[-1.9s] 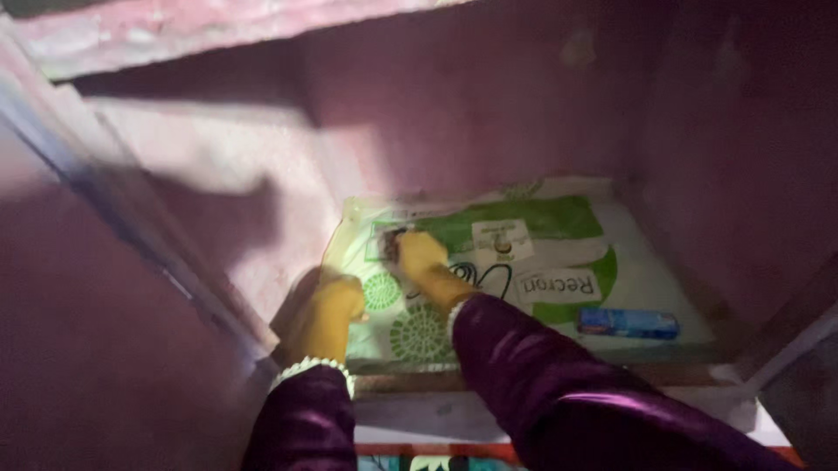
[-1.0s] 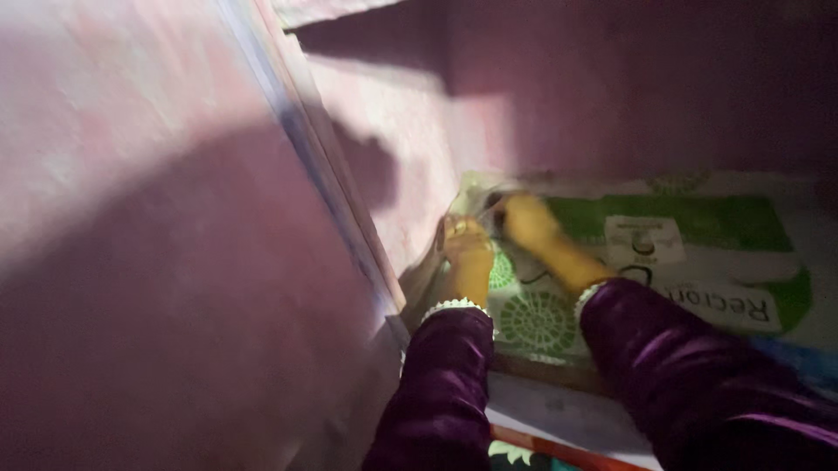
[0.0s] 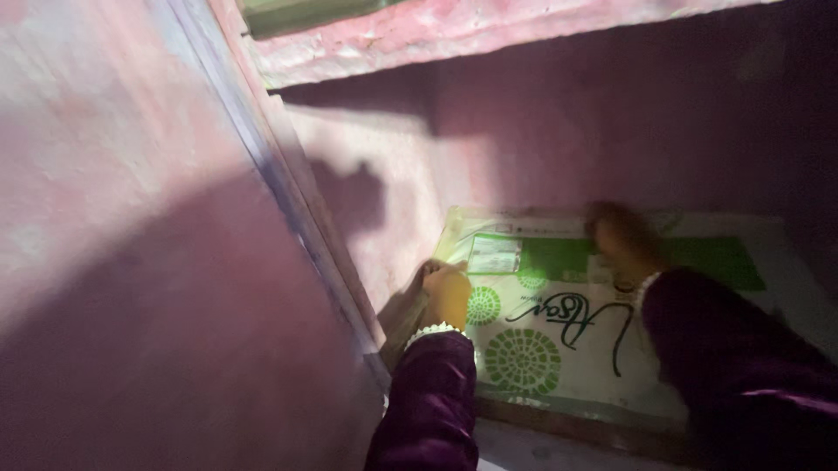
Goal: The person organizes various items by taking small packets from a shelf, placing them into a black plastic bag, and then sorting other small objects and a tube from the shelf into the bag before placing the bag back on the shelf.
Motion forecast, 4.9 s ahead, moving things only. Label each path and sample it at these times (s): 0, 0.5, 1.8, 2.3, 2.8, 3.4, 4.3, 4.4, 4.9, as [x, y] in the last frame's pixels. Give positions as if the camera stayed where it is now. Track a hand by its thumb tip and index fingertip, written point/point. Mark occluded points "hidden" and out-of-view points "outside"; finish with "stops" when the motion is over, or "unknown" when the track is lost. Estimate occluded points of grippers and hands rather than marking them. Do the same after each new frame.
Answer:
crumpled purple patterned cloth: [597, 225] [536, 268] [604, 331] [583, 377] [673, 381] [704, 378] [658, 390] [660, 386] [645, 405]
left hand: [468, 287]/[468, 276] [472, 290]/[475, 275] [517, 328]/[513, 315] [499, 354]/[491, 323] [509, 369]/[492, 323] [558, 321]/[551, 302] [659, 370]/[618, 312] [663, 369]/[619, 313] [561, 310]/[551, 311]
right hand: [594, 221]/[594, 231] [555, 270]/[534, 261] [602, 342]/[602, 337] [594, 364]/[579, 345] [688, 394]/[676, 377] [754, 369]/[732, 335] [806, 376]/[795, 358] outside/[822, 403] [648, 331]/[609, 292]

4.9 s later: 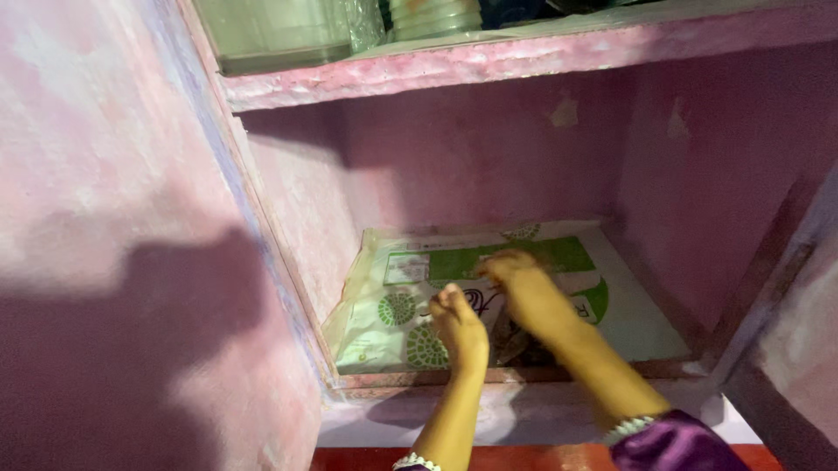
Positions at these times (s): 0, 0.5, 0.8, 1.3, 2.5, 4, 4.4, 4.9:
crumpled purple patterned cloth: [515, 338] [524, 335] [613, 341] [525, 312] [494, 262] [633, 272] [551, 319] [547, 339]
red and blue toothpaste box: hidden [460, 349] [461, 349] hidden [481, 340] [477, 334] hidden hidden
left hand: [455, 288]/[449, 296] [504, 337]/[507, 327] [513, 347]/[509, 334] [505, 326]/[493, 301] [495, 331]/[477, 289] [505, 325]/[471, 279] [501, 330]/[474, 288] [489, 315]/[461, 283]
right hand: [510, 286]/[482, 262] [526, 337]/[519, 330] [603, 312]/[603, 307] [535, 311]/[532, 300] [496, 270]/[493, 259] [641, 279]/[648, 279] [565, 330]/[576, 325] [559, 340]/[533, 339]

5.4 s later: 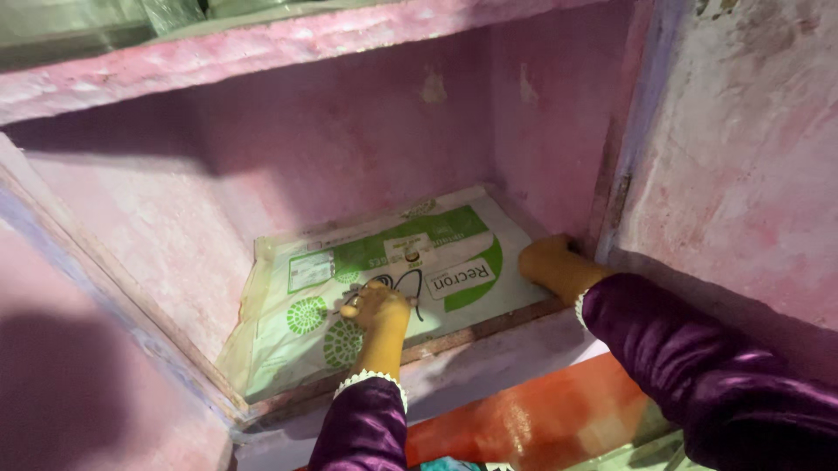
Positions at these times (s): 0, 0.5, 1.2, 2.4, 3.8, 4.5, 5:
crumpled purple patterned cloth: [571, 245] [491, 265] [496, 364] outside outside hidden outside
red and blue toothpaste box: hidden [386, 303] [430, 376] outside outside hidden hidden
left hand: [414, 298]/[368, 290] [400, 265]/[361, 273] [389, 340]/[421, 331] outside unknown
right hand: [531, 278]/[532, 267] [505, 267]/[482, 252] [524, 356]/[500, 334] outside outside unknown

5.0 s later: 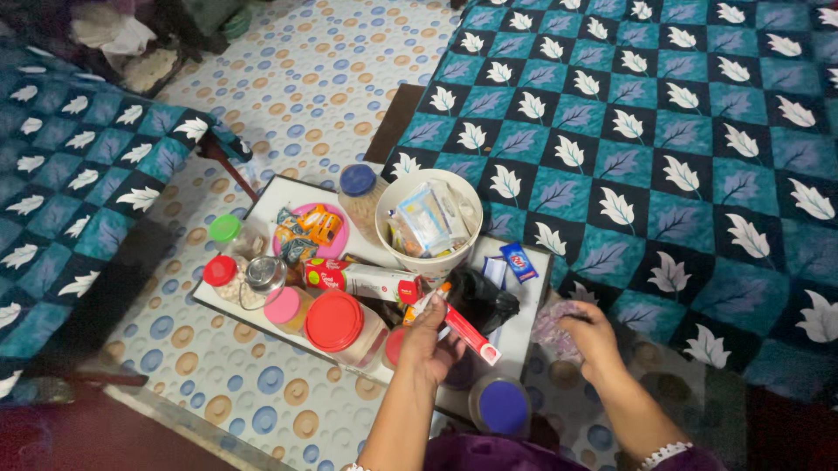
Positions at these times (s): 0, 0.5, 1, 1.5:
crumpled purple patterned cloth: [559, 328] [544, 311] [522, 303] [526, 289]
red and blue toothpaste box: [467, 331] [497, 317] [468, 299] [514, 323]
left hand: [436, 297]/[441, 302] [465, 325]/[462, 330] [454, 319]/[459, 323] [495, 329]/[492, 330]
right hand: [559, 319]/[563, 302] [546, 305]/[569, 300] [533, 298]/[536, 296] [536, 323]/[527, 313]

